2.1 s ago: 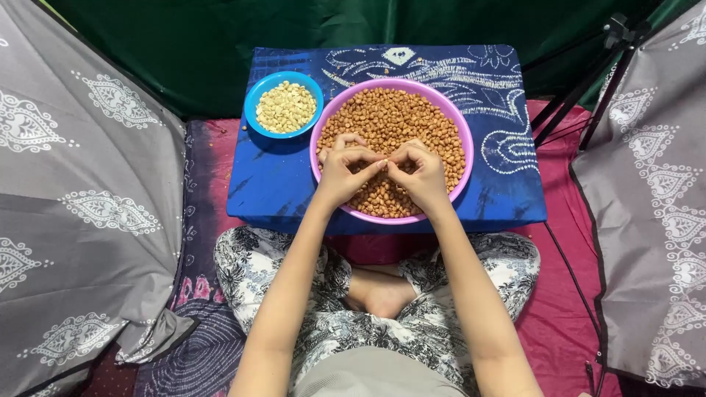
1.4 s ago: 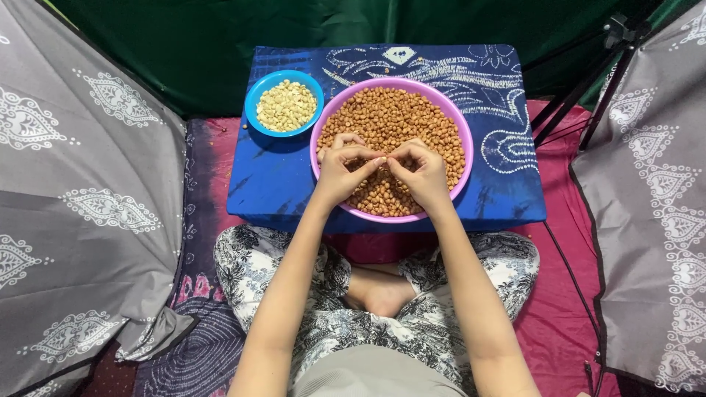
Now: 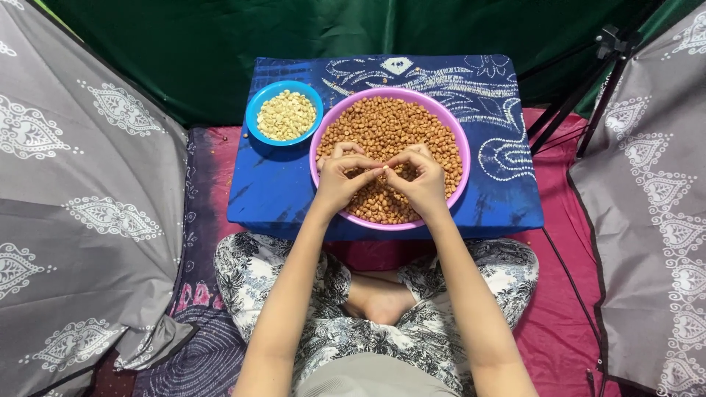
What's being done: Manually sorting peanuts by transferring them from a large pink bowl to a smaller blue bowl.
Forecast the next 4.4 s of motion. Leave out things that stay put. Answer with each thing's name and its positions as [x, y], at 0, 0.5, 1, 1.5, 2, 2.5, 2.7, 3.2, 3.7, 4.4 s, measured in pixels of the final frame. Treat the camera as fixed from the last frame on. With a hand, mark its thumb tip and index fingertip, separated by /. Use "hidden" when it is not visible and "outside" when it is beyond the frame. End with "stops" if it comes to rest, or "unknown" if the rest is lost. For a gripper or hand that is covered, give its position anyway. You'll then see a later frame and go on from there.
peanut: [384, 168] [383, 165] [387, 164] [327, 123] [302, 119] hidden hidden hidden hidden hidden
peanut: hidden hidden hidden hidden hidden hidden hidden hidden [393, 163] [378, 163]
left hand: [381, 172]/[380, 164] [378, 168]/[380, 167] [381, 171]/[380, 158] [322, 126]/[319, 116] [300, 122]/[295, 120] [364, 137]/[358, 147] [369, 158]/[376, 148] [384, 167]/[378, 160] [387, 166]/[384, 163] [375, 167]/[379, 164]
right hand: [385, 171]/[389, 167] [385, 170]/[388, 163] [388, 165]/[387, 163] [328, 128]/[329, 121] [319, 122]/[321, 119] [411, 138]/[422, 161] [417, 145]/[423, 155] [401, 167]/[400, 160] [395, 166]/[396, 163] [380, 167]/[382, 164]

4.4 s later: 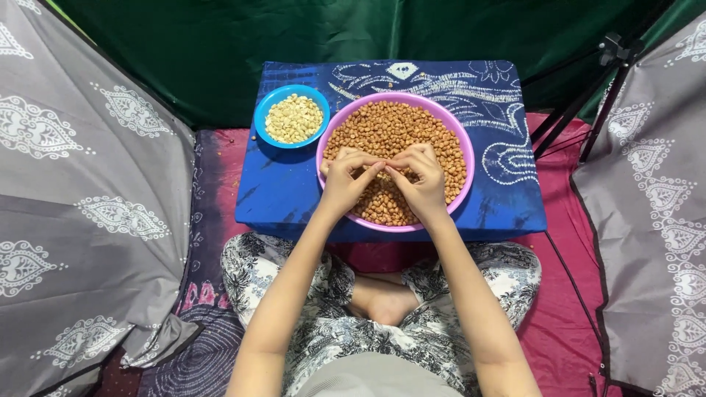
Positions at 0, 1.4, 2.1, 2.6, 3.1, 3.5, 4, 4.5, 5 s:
right hand: [386, 167]/[387, 164] [388, 172]/[389, 169] [389, 170]/[391, 170] stops

